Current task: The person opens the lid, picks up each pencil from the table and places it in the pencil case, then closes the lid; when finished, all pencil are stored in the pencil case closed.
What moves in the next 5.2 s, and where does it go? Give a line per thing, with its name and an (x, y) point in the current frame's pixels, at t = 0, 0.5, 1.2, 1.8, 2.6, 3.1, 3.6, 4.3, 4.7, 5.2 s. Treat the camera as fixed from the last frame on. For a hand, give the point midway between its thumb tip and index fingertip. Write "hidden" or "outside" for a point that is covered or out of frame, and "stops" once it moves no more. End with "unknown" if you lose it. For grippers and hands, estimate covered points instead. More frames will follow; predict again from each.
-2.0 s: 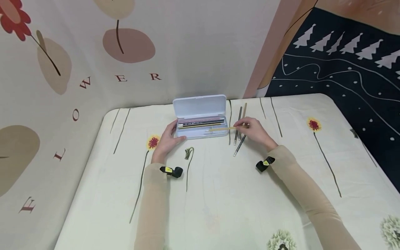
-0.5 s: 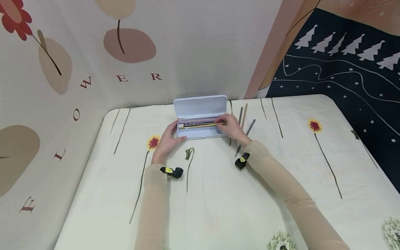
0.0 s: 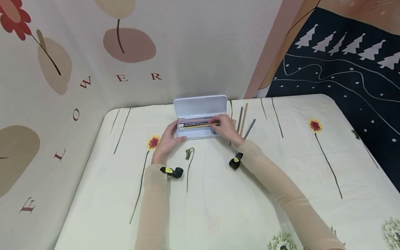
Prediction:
dark striped pencil: (246, 136) (246, 136) (246, 136) (246, 136) (243, 140) (244, 140) (243, 140) (241, 137) (237, 129) (228, 126)
right hand: (204, 124) (207, 123) (223, 122) (237, 121) (243, 132) (243, 134) (243, 135) (241, 132) (236, 126) (228, 124)

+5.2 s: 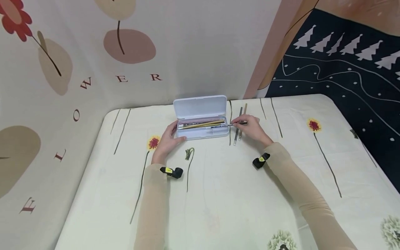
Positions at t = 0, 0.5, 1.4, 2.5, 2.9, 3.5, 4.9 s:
dark striped pencil: (227, 126) (217, 123) (202, 126) stops
right hand: (228, 124) (221, 122) (201, 125) (218, 122) (229, 121) (237, 120) (242, 119)

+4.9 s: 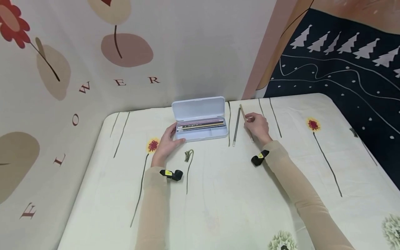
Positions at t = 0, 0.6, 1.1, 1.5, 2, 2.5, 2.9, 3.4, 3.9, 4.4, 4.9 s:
tan yellow pencil: (247, 123) (249, 121) (247, 122) (241, 125) (230, 126) (218, 124) (209, 124) (199, 125) (198, 126) (199, 127) (201, 127)
right hand: (241, 119) (246, 120) (247, 125) (243, 127) (231, 128) (218, 126) (209, 125) (198, 124) (195, 126) (197, 126) (209, 122)

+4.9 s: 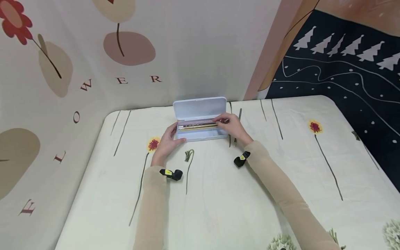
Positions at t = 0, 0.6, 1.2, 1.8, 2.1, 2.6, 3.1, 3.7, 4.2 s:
dark striped pencil: (238, 127) (238, 127) (238, 127) (239, 128) (239, 129) (238, 132) (233, 135) (227, 132) (222, 129)
right hand: (210, 122) (226, 119) (233, 121) (234, 127) (235, 128) (236, 130) (233, 133) (227, 131) (221, 130)

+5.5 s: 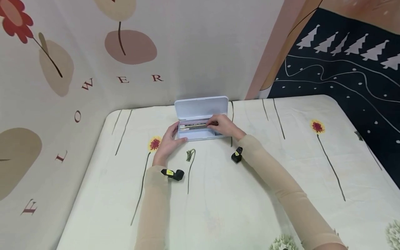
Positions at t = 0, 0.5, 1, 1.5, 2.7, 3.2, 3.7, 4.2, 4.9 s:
light blue pencil case: (202, 120) (202, 121) (202, 121) (202, 120) hidden (203, 120) (203, 122) (203, 127) (204, 128)
right hand: (202, 127) (198, 125) (200, 125) (213, 117) (220, 98) (219, 103) (223, 109) (225, 117) (226, 125)

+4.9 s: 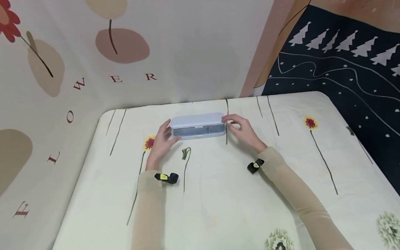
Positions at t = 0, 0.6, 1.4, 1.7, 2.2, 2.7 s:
right hand: (220, 123) (218, 127) (198, 132) stops

